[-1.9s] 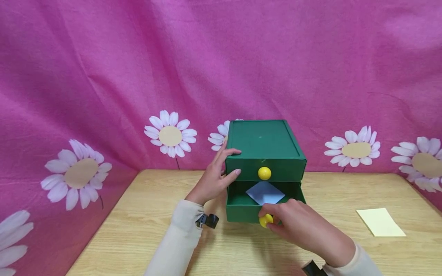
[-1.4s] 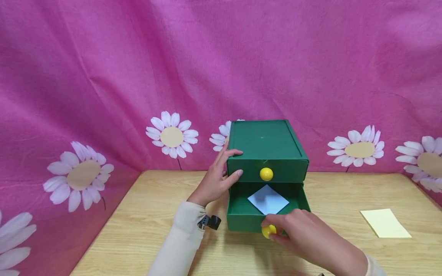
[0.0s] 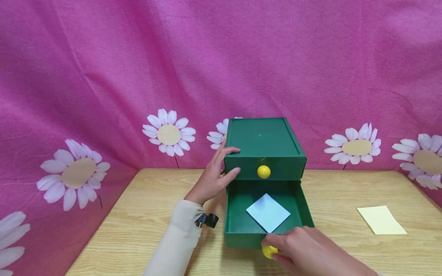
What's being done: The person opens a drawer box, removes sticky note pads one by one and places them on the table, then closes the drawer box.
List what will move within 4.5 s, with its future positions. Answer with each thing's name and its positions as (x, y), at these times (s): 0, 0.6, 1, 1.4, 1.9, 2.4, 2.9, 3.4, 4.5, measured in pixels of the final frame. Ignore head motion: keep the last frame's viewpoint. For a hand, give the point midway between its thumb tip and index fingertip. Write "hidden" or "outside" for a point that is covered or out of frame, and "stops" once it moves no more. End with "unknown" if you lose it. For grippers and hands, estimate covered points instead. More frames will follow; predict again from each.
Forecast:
light blue sticky note pad: (268, 213) (268, 213) (268, 213) (268, 213) (266, 213) (267, 213) (267, 213) (267, 210) (288, 195)
right hand: (270, 256) (268, 254) (283, 226) (276, 215) (268, 214) (265, 218) (267, 217) (267, 212) (287, 198)

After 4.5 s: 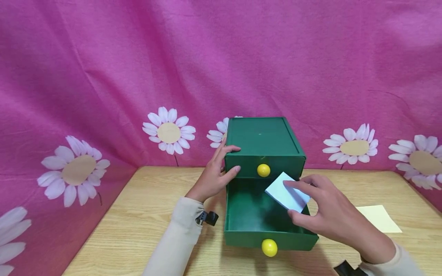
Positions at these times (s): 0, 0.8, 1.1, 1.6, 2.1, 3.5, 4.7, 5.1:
light blue sticky note pad: (287, 193) (331, 189) (339, 188) (342, 191) (341, 200) (341, 211) (341, 215) (343, 217)
right hand: (286, 196) (325, 190) (331, 187) (334, 189) (337, 199) (336, 213) (334, 219) (336, 221)

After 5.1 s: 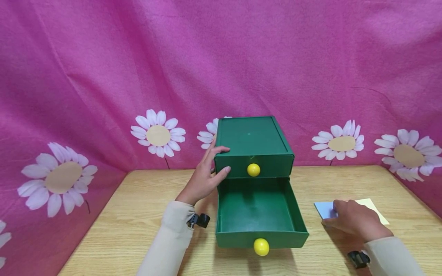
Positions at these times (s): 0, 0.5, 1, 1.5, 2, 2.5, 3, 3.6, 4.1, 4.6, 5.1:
right hand: (326, 216) (334, 204) (329, 195) (309, 190) (290, 180) (275, 188) (269, 221) (255, 260) (256, 258) (256, 255) (254, 240)

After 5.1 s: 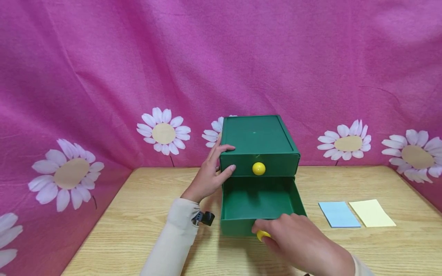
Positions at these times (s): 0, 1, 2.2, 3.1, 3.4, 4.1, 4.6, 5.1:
green drawer with yellow knob: (262, 209) (260, 198) (258, 190) (258, 186) stops
right hand: (259, 239) (257, 212) (255, 192) stops

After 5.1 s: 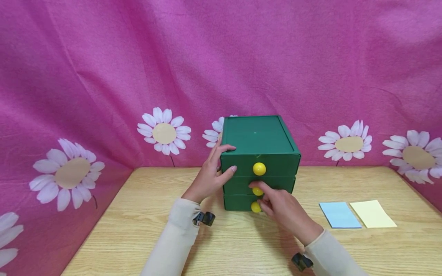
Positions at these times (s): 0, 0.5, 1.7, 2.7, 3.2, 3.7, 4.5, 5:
green drawer with yellow knob: (257, 203) (257, 203) (257, 204) (258, 205) (258, 207) (258, 209) (259, 213) (259, 216)
right hand: (256, 192) (251, 200) (256, 206) (256, 207) (256, 211) (256, 216) (257, 224) (258, 229)

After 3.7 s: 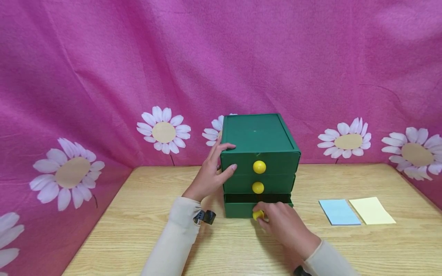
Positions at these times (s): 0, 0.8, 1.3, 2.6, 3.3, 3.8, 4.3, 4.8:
green drawer with yellow knob: (258, 207) (260, 211) (259, 213) (259, 219) (261, 224) stops
right hand: (256, 214) (257, 222) (258, 227) (257, 239) (259, 254) (259, 255) (263, 236) (269, 219)

